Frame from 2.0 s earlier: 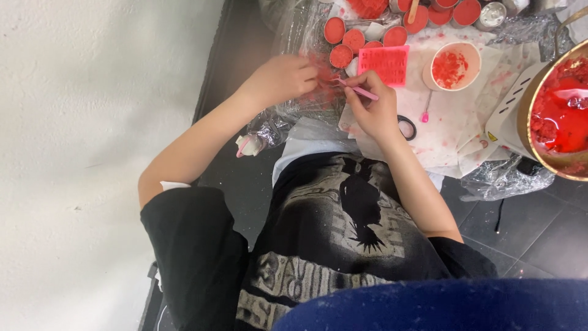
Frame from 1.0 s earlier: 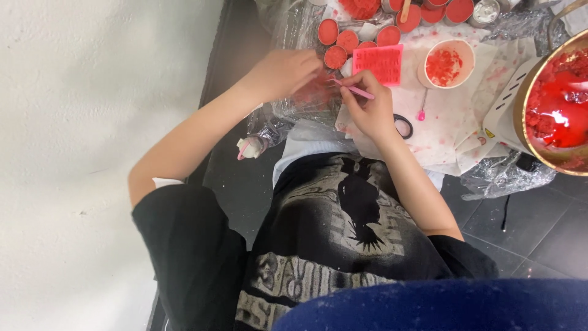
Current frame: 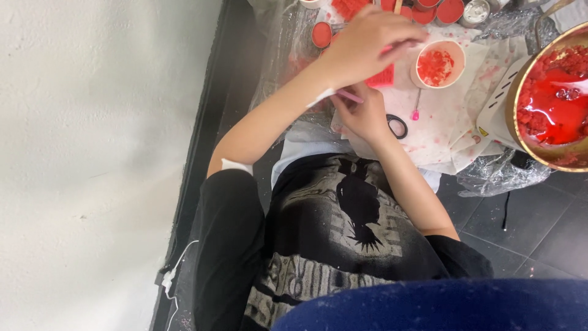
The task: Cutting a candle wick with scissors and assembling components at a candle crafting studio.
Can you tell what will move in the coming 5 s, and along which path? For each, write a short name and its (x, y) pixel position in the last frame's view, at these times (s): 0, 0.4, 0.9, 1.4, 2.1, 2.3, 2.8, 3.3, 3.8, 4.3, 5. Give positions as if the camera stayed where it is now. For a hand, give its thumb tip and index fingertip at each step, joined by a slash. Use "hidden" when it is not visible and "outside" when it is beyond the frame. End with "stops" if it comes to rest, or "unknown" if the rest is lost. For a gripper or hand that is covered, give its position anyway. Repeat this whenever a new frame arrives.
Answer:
pink tweezers: (347, 95) (329, 103) (324, 99) (327, 96) (324, 97) (322, 96) (324, 95) (326, 95) (325, 91) (324, 86) (326, 82)
left hand: (411, 50)/(421, 42) (308, 91)/(303, 54) (311, 101)/(296, 56) stops
right hand: (334, 96)/(340, 85) (321, 103)/(326, 96) (317, 100)/(321, 90) (319, 96)/(327, 92) (318, 97)/(325, 94) (315, 95)/(322, 93) (317, 94)/(323, 91) (320, 94)/(324, 91) (315, 91)/(320, 88) (317, 83)/(324, 85) (319, 77)/(323, 81)

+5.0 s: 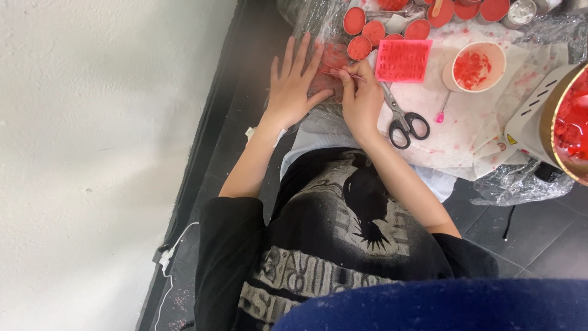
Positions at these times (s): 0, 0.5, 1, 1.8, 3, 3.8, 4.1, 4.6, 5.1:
pink tweezers: (350, 75) (350, 73) (354, 70) (359, 76) (356, 77) (365, 80) (365, 81) (365, 84) (365, 86)
left hand: (332, 95)/(320, 45) (331, 96)/(319, 44) (332, 96)/(320, 44) (322, 74)/(316, 66) (319, 72)/(313, 66) (327, 60)/(324, 55) (445, 38)/(443, 25) (436, 74)/(436, 65) (333, 92)/(327, 51)
right hand: (344, 69)/(347, 75) (345, 67)/(349, 73) (348, 65)/(353, 68) (352, 73)/(356, 76) (350, 73)/(354, 75) (358, 75)/(359, 73) (357, 82)/(362, 76) stops

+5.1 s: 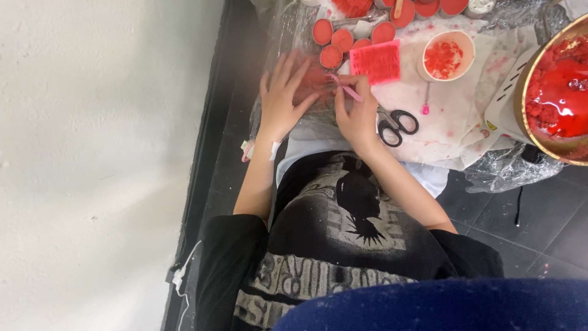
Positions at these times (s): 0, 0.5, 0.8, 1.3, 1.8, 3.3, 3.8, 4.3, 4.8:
pink tweezers: (347, 89) (335, 97) (333, 98) (335, 93) (333, 95) (346, 91) stops
left hand: (318, 97)/(308, 59) (319, 100)/(298, 56) (319, 100)/(297, 57) (320, 100)/(298, 56) (320, 101)/(299, 56) (302, 89)/(307, 78) stops
right hand: (341, 87)/(344, 82) (327, 93)/(334, 88) (325, 95)/(329, 90) (326, 90)/(336, 92) (325, 92)/(330, 89) (337, 86)/(342, 85) stops

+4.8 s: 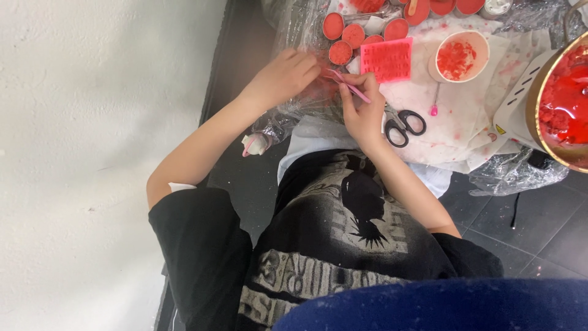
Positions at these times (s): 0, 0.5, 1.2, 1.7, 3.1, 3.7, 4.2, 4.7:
pink tweezers: (353, 88) (353, 88) (369, 85) (369, 86) (360, 92) (362, 91) (361, 91) (371, 88)
left hand: (307, 80)/(313, 71) (307, 81)/(312, 71) (332, 95)/(337, 88) (328, 87)/(332, 78) (324, 95)/(329, 79) (323, 95)/(329, 81) (324, 94)/(330, 80) (330, 93)/(334, 83)
right hand: (343, 84)/(348, 81) (343, 83)/(349, 81) (361, 81)/(365, 76) (359, 81)/(365, 77) (353, 89)/(357, 87) (352, 87)/(356, 88) (352, 87)/(356, 88) (361, 84)/(363, 82)

